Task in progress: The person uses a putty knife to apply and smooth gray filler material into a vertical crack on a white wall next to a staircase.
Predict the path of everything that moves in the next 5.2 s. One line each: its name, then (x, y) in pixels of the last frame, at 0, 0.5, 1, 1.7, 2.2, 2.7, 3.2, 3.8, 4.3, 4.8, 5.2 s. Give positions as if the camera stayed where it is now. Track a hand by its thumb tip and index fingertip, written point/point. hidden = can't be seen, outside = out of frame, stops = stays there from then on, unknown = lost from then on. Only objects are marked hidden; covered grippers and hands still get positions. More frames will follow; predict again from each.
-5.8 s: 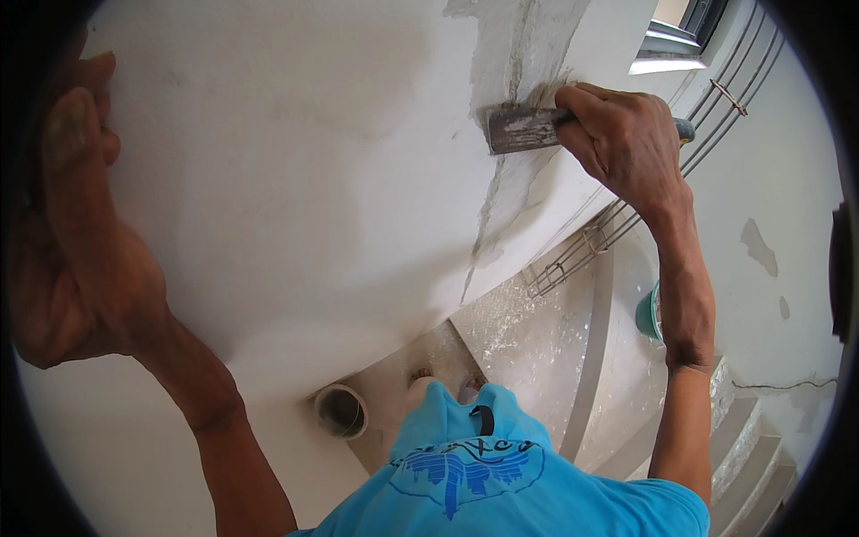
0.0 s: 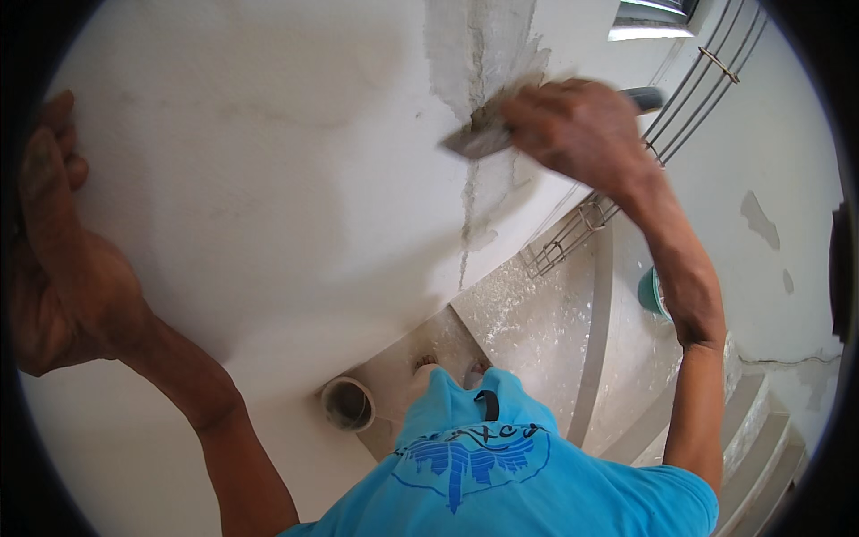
metal putty knife with gray and yellow handle: (494, 134) (474, 161) (526, 269) (489, 269) (452, 233) (452, 232) (446, 220) (462, 214) (453, 217) (447, 214) (445, 217)
right hand: (514, 122)/(515, 111) (503, 147)/(495, 135) (542, 280)/(544, 293) (474, 305)/(495, 230) (443, 264)/(472, 226) (455, 257)/(467, 234) (454, 245)/(464, 224) (470, 238)/(478, 217) (468, 233)/(476, 217) (467, 223)/(470, 210) (462, 223)/(467, 209)

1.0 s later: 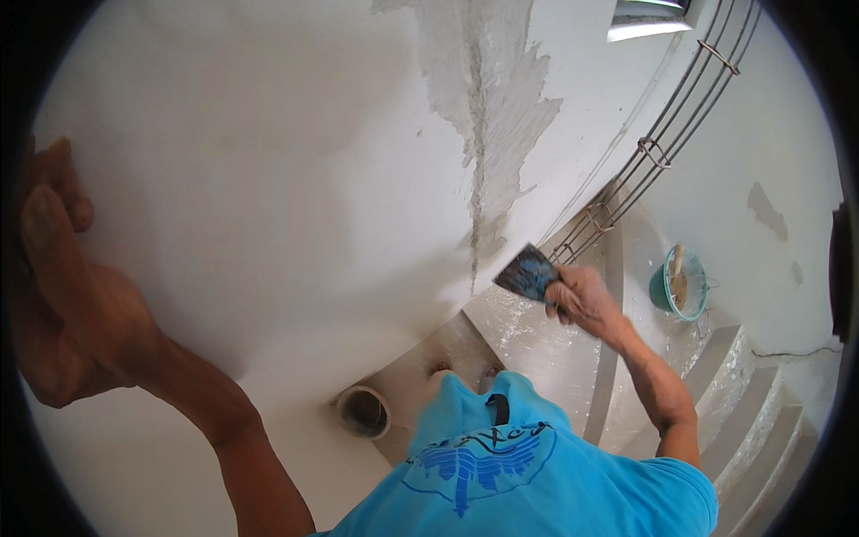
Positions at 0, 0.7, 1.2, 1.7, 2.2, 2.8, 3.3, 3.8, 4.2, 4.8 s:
metal putty knife with gray and yellow handle: (534, 277) (497, 281) (458, 246) (459, 243) (453, 232) (468, 226) (459, 229) (453, 227) (451, 230) (457, 223)
right hand: (551, 287)/(553, 300) (483, 317)/(501, 242) (451, 277)/(479, 238) (463, 268)/(473, 244) (462, 256)/(470, 235) (477, 249)/(484, 229) (475, 244)/(482, 229) (473, 234)/(475, 222) (468, 235)/(473, 222) (483, 236)/(484, 226)

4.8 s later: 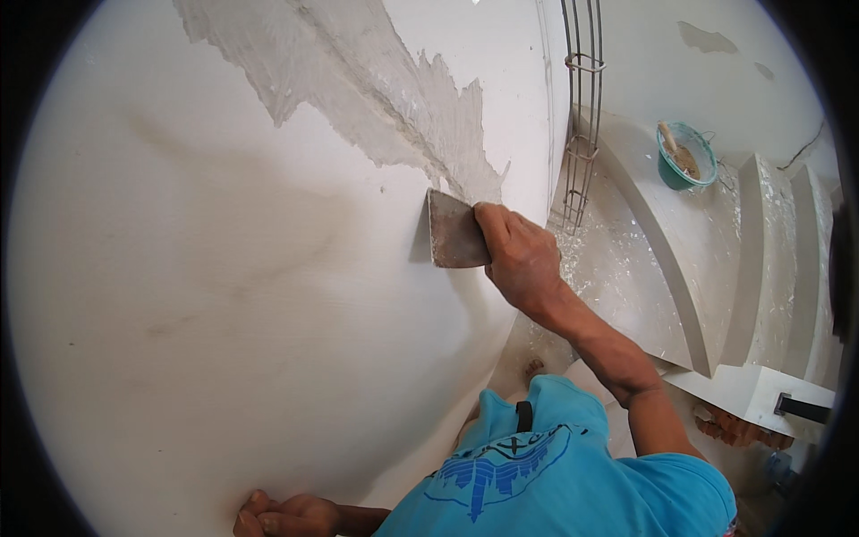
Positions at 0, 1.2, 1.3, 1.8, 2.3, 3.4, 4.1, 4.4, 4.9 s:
metal putty knife with gray and yellow handle: (464, 235) (515, 165) (518, 151) (477, 138) (467, 124) (461, 124) (454, 152) (455, 155) (456, 148)
left hand: (256, 525)/(240, 510) (264, 522)/(246, 512) (266, 516)/(248, 503) (268, 513)/(253, 501) (262, 513)/(251, 505) (254, 506)/(242, 502) stops
right hand: (493, 232)/(488, 223) (538, 176)/(540, 166) (544, 148)/(546, 145) (488, 111)/(498, 115) (481, 100)/(482, 99) (472, 114)/(471, 115) (471, 120)/(468, 118) (469, 121)/(469, 120) (473, 117)/(465, 111)

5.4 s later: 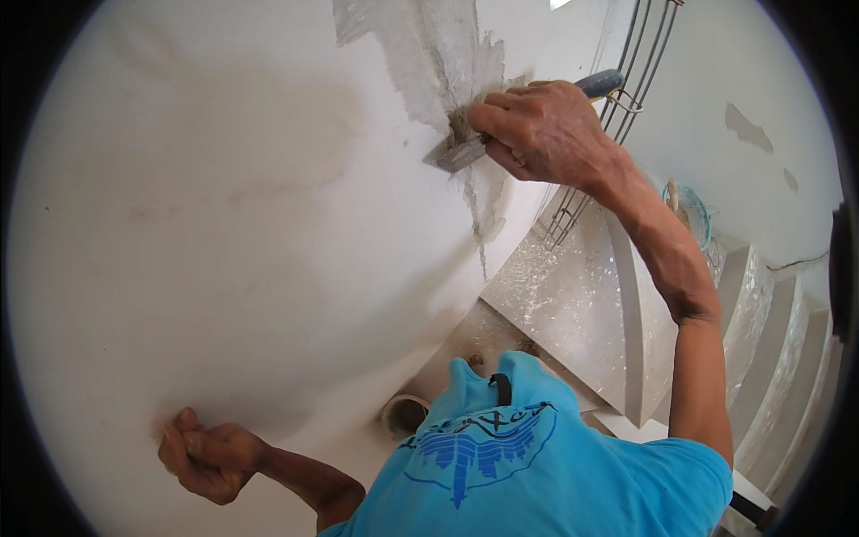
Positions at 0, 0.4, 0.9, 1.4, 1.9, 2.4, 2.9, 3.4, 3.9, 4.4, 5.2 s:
metal putty knife with gray and yellow handle: (472, 149) (473, 154) (496, 120) (469, 162) (483, 130) (475, 137) (477, 134) (470, 151) (480, 137) (468, 152) (475, 151)
right hand: (497, 122)/(499, 124) (493, 125)/(492, 126) (513, 106)/(517, 105) (493, 128)/(482, 127) (506, 103)/(501, 105) (499, 108)/(494, 108) (498, 108)/(489, 106) (491, 123)/(480, 121) (504, 117)/(498, 113) (494, 122)/(489, 121) (499, 126)/(487, 118)

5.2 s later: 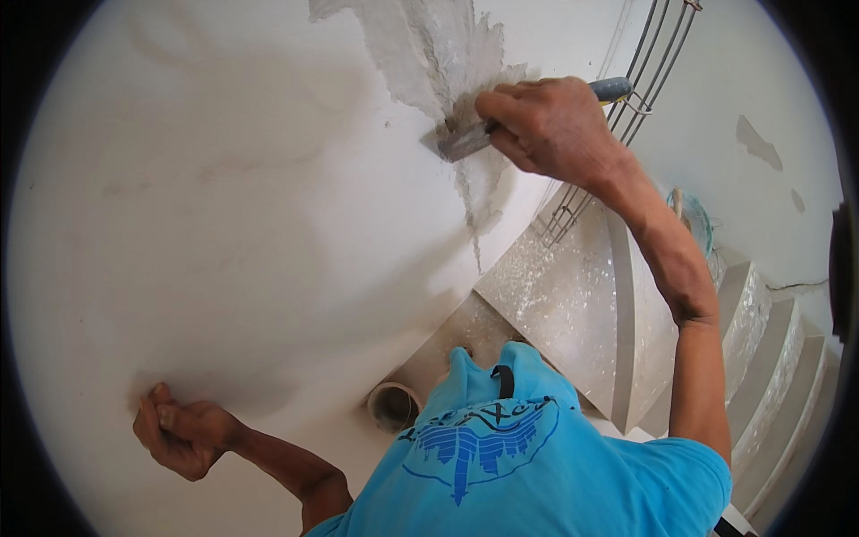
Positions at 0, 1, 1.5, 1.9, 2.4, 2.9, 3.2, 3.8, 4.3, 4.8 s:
metal putty knife with gray and yellow handle: (474, 138) (481, 135) (494, 117) (477, 136) (481, 131) (469, 141) (478, 130) (490, 130) (465, 149) (484, 143)
right hand: (501, 115)/(489, 105) (502, 120)/(499, 113) (506, 118)/(499, 109) (507, 119)/(508, 115) (507, 115)/(500, 109) (500, 122)/(490, 116) (497, 128)/(489, 121) (513, 124)/(504, 113) (501, 130)/(493, 123) (506, 132)/(498, 125)

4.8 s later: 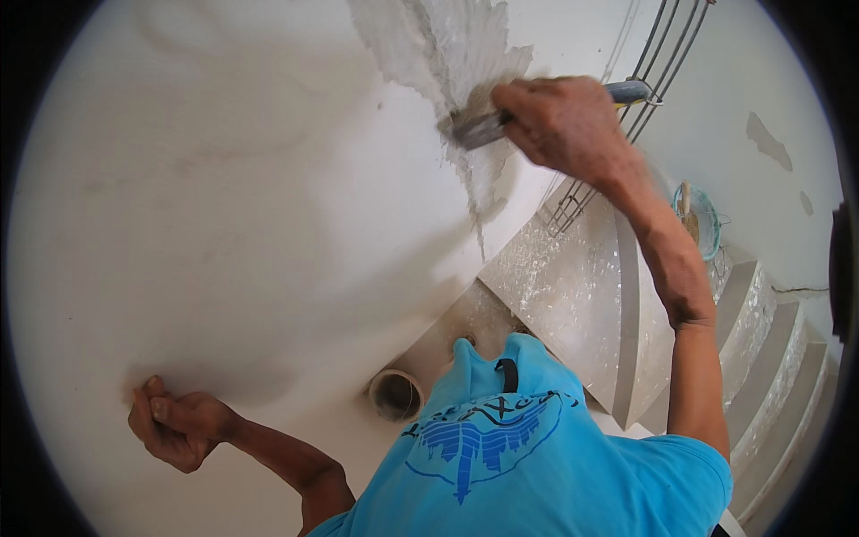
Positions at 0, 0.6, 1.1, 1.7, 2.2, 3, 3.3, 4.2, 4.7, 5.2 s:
metal putty knife with gray and yellow handle: (489, 128) (455, 175) (484, 127) (478, 134) (507, 117) (478, 119) (495, 107) (497, 93) (487, 125) (497, 77)
right hand: (512, 117)/(504, 110) (479, 153)/(474, 149) (519, 115)/(517, 107) (506, 127)/(505, 117) (522, 119)/(516, 107) (514, 116)/(510, 103) (524, 108)/(522, 99) (527, 78)/(526, 76) (519, 103)/(517, 96) (516, 85)/(519, 82)

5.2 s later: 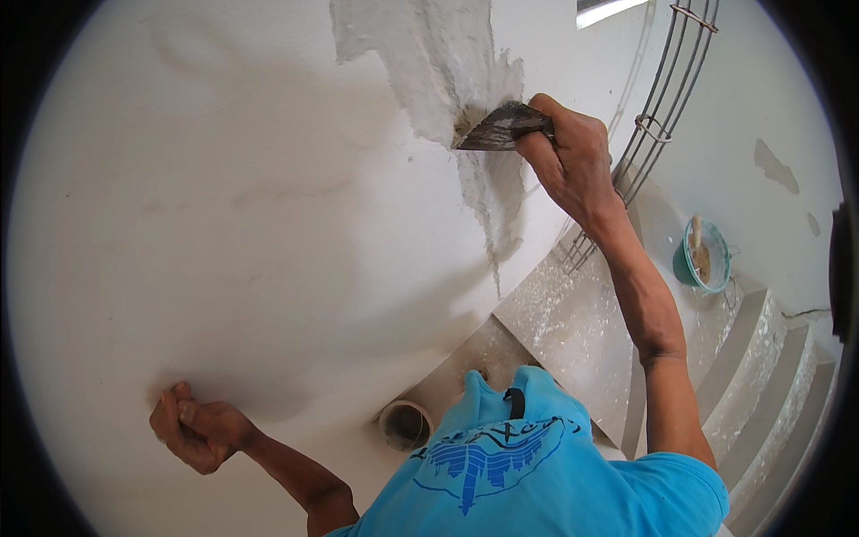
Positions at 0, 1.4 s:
metal putty knife with gray and yellow handle: (510, 126) (509, 144)
right hand: (527, 134)/(530, 131) (519, 149)/(525, 151)

